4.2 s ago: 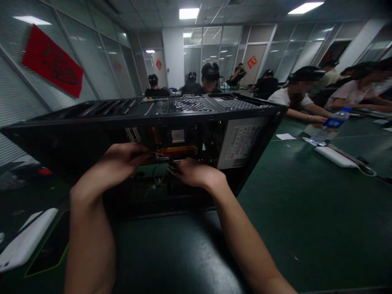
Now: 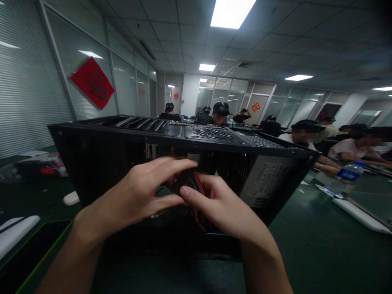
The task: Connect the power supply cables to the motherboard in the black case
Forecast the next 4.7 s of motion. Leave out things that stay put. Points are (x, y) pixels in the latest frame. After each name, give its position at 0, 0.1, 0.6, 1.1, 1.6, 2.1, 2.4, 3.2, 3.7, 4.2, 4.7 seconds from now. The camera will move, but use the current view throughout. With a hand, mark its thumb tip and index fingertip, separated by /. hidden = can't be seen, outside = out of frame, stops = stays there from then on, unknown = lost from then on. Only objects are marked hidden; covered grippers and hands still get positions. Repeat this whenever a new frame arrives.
multicolored power cable bundle: (195, 196) (195, 197) (194, 192) (194, 195) (205, 217) (190, 204) (189, 219) (190, 201) (182, 204) stops
left hand: (182, 195)/(195, 166) (182, 195)/(196, 167) (182, 203)/(194, 170) (182, 210)/(194, 179) (190, 218)/(199, 191) (170, 213)/(180, 174) (176, 207)/(187, 181) (186, 184)/(188, 187) (181, 190)/(184, 189) (180, 189)/(181, 188) (179, 190)/(180, 188)
right hand: (177, 190)/(178, 196) (176, 195)/(178, 199) (178, 204)/(187, 205) (185, 205)/(193, 213) (211, 245)/(208, 235) (204, 189)/(182, 165) (176, 204)/(161, 195) (194, 190)/(193, 190) (195, 195)/(189, 193) stops

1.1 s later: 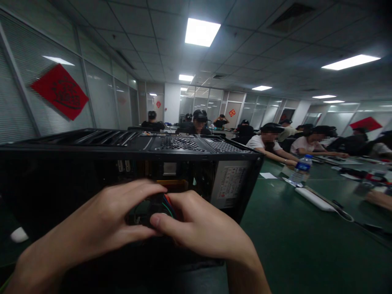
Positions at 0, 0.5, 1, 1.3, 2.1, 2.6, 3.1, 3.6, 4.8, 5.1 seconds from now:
multicolored power cable bundle: (164, 208) (177, 229) (159, 219) (162, 234) (169, 213) (162, 218) stops
left hand: (153, 226)/(165, 192) (163, 233)/(172, 203) (139, 232)/(148, 189) (147, 224)/(159, 195) (164, 196)/(166, 198) (161, 202)/(164, 201) stops
right hand: (152, 221)/(163, 227) (179, 259)/(178, 248) (175, 200)/(150, 179) (149, 220)/(132, 213) (174, 200)/(173, 200) (175, 206)/(170, 204) (175, 207)/(171, 206) stops

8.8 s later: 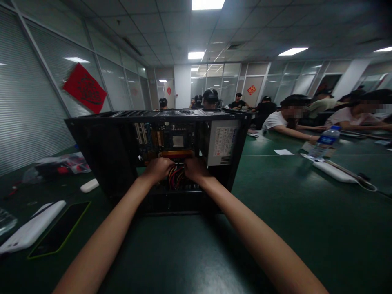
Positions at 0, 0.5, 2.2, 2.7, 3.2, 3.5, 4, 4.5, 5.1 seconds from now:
black computer case: (162, 161) (162, 161) (163, 156) (199, 158) (233, 153) (266, 148) stops
multicolored power cable bundle: (176, 176) (176, 176) (181, 172) (181, 172) (249, 159) (268, 152) hidden hidden hidden
left hand: (172, 167)/(174, 168) (172, 166)/(173, 168) (128, 186)/(126, 170) (149, 178)/(158, 175) unknown
right hand: (186, 166)/(185, 168) (187, 166)/(186, 168) (240, 181)/(223, 176) (253, 188)/(263, 171) (256, 159)/(257, 163) (261, 153)/(266, 161) (259, 157)/(263, 162) (260, 155)/(265, 161) (272, 148)/(273, 153)

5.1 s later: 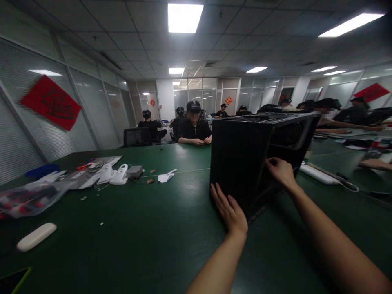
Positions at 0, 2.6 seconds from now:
left hand: (226, 196)/(216, 185) (237, 205)/(229, 174)

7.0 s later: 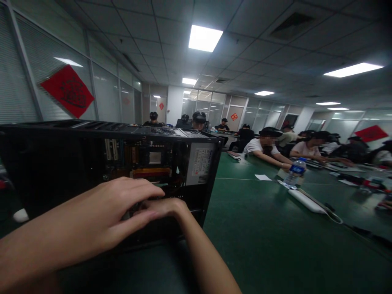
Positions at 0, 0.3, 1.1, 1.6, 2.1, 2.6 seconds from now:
multicolored power cable bundle: (138, 209) (138, 196) (179, 198) (167, 204) (169, 210) (170, 213)
left hand: (155, 212)/(165, 199) (139, 202)/(151, 187) (153, 185)/(161, 182) (155, 188)/(167, 172) (158, 194)/(162, 184) (166, 206)/(157, 192)
right hand: (133, 220)/(137, 219) (137, 204)/(137, 203) (195, 145)/(186, 164) (160, 164)/(167, 171) (155, 163)/(159, 175) (156, 162)/(153, 181)

